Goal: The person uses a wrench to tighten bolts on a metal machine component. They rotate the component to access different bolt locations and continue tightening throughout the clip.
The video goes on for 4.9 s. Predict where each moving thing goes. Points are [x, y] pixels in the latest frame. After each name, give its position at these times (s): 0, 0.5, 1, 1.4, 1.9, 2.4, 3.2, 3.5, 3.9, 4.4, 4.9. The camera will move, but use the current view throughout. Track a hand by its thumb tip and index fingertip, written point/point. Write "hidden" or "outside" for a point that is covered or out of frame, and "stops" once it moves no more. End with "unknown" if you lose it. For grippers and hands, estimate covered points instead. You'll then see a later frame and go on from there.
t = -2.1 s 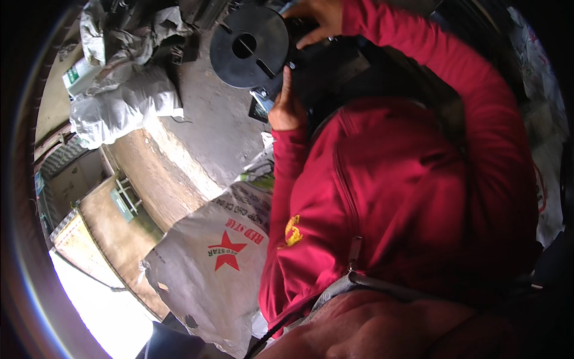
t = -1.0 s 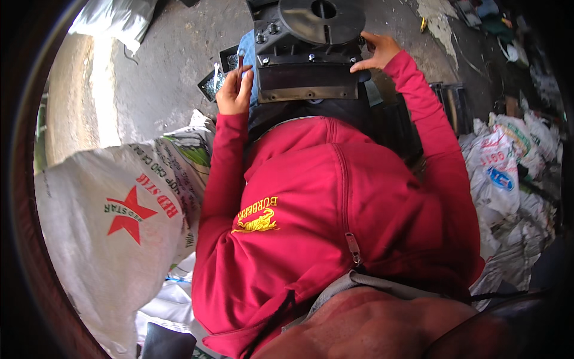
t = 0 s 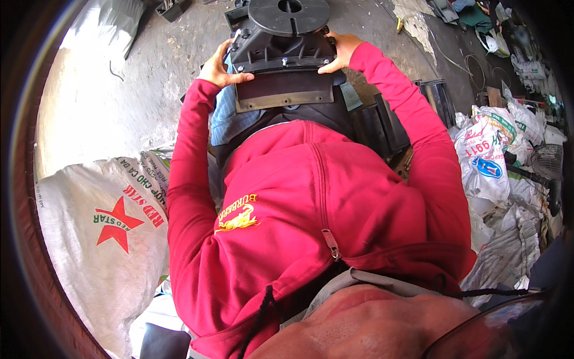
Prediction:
black machine component with slotted disc: [283, 49] [281, 48] [280, 49] [277, 51] stops
small silver wrench: [231, 43] [228, 43] [256, 88] [274, 70] [271, 62] [275, 69] [279, 61] [269, 58] [282, 61] [280, 64] [269, 61]
left hand: [250, 78]/[232, 40] [247, 79]/[227, 41] [248, 103]/[251, 80] [261, 89]/[277, 64] [257, 83]/[271, 59] [262, 86]/[275, 65] [257, 79]/[275, 58] [262, 81]/[274, 59] [276, 71]/[277, 59] [275, 74]/[272, 60] [256, 80]/[268, 59]

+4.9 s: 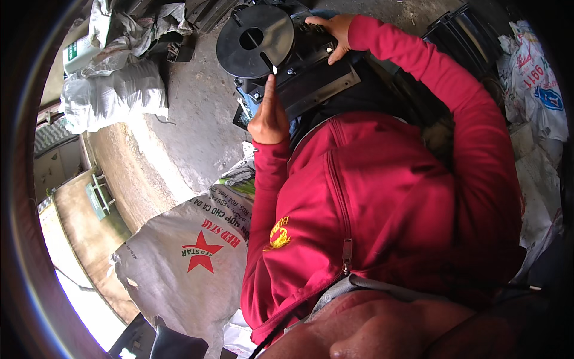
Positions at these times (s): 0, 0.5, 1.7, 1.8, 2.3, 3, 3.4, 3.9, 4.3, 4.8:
small silver wrench: [274, 76] [287, 76] [283, 77] [270, 78] [288, 74] [295, 79] [279, 85] [285, 77] [294, 80] [255, 104]
left hand: [274, 97]/[270, 77] [283, 98]/[281, 77] [277, 102]/[279, 80] [271, 100]/[270, 77] [278, 99]/[282, 75] [281, 100]/[289, 80] [277, 104]/[278, 83] [276, 99]/[282, 79] [278, 98]/[287, 78] [257, 111]/[257, 106]

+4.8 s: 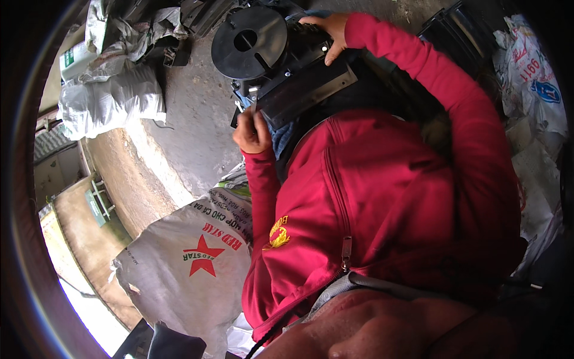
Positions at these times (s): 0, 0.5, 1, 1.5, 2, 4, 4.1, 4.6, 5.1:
small silver wrench: [253, 104] [284, 97] [292, 90] [277, 80] [268, 85] [272, 86] [278, 77] [270, 80] [281, 79]
left hand: [255, 112]/[255, 106] [279, 109]/[276, 93] [277, 104]/[290, 84] [271, 96]/[273, 81] [264, 98]/[264, 95] [268, 108]/[270, 85] [272, 101]/[277, 78] [272, 102]/[271, 80] [277, 103]/[275, 81]
right hand: [330, 61]/[299, 21] [321, 54]/[299, 19] [318, 53]/[305, 28] [315, 53]/[304, 33] [312, 52]/[302, 33] [314, 55]/[303, 40] [314, 55]/[304, 40] [316, 51]/[306, 34] [317, 50]/[305, 25]

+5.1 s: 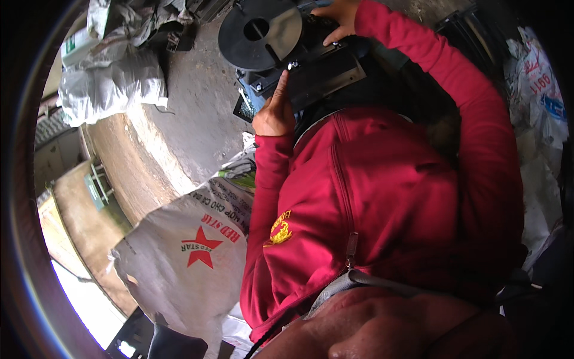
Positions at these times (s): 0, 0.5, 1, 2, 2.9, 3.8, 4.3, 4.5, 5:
black machine component with slotted disc: [283, 52] [298, 49] [300, 50] [291, 55] [290, 52] [291, 58] [289, 55] [291, 61] [289, 64]
small silver wrench: [287, 73] [245, 85] [246, 93] [315, 90] [252, 27] [253, 64] [243, 70] [240, 72] hidden
left hand: [282, 97]/[281, 74] [249, 88]/[258, 84] [265, 86]/[261, 85] [318, 106]/[309, 94] [257, 34]/[262, 38] [282, 94]/[248, 60] [280, 97]/[245, 64] [277, 98]/[245, 64] [272, 104]/[250, 75]
right hand: [326, 45]/[315, 18] [339, 43]/[324, 16] [345, 38]/[336, 19] [305, 82]/[295, 97] [285, 73]/[299, 81] [287, 76]/[299, 81] [285, 86]/[300, 90] [340, 84]/[339, 61] [349, 59]/[315, 16]

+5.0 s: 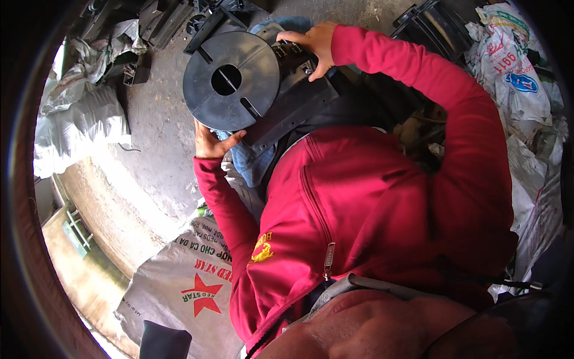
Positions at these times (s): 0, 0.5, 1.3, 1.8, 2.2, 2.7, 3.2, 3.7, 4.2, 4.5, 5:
black machine component with slotted disc: [256, 92] [257, 93] [261, 94] [262, 90] [262, 79] [239, 57] [256, 75] [256, 84] [257, 83] [257, 82] [249, 86]
small silver wrench: hidden hidden hidden [182, 101] [197, 95] [218, 88] [257, 120] [220, 163] [208, 103] [206, 105] [240, 162]
left hand: [241, 134]/[215, 106] [248, 134]/[223, 109] [235, 122]/[211, 98] [203, 100]/[201, 88] [241, 59]/[238, 58] [231, 71]/[238, 78] [266, 89]/[269, 98] [239, 139]/[222, 131] [239, 124]/[205, 91] [239, 125]/[205, 91] [250, 147]/[252, 142]
right hand: [316, 76]/[277, 35] [317, 80]/[280, 36] [314, 69]/[283, 31] [326, 71]/[319, 78] [282, 84]/[290, 96] [253, 32]/[252, 32] [266, 40]/[255, 36] [283, 30]/[262, 17] [313, 74]/[283, 33] [310, 73]/[285, 33] [332, 74]/[308, 80]

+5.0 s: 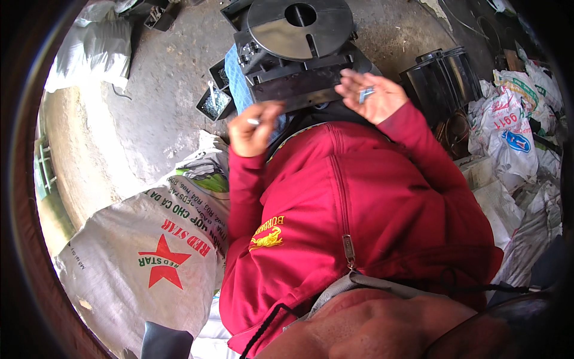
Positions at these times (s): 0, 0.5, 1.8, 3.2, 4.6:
small silver wrench: [254, 122] [299, 109] [250, 94] [243, 83] [216, 99]
small silver bolts and nuts: [365, 93] [306, 101] hidden hidden hidden
left hand: [270, 110]/[273, 106] [304, 109]/[296, 99] [254, 83]/[250, 74] [239, 108]/[241, 80] [220, 106]/[219, 110]
right hand: [370, 72]/[344, 70] [310, 85]/[287, 81] [267, 72]/[274, 81] [263, 72]/[279, 83] [282, 77]/[304, 88]

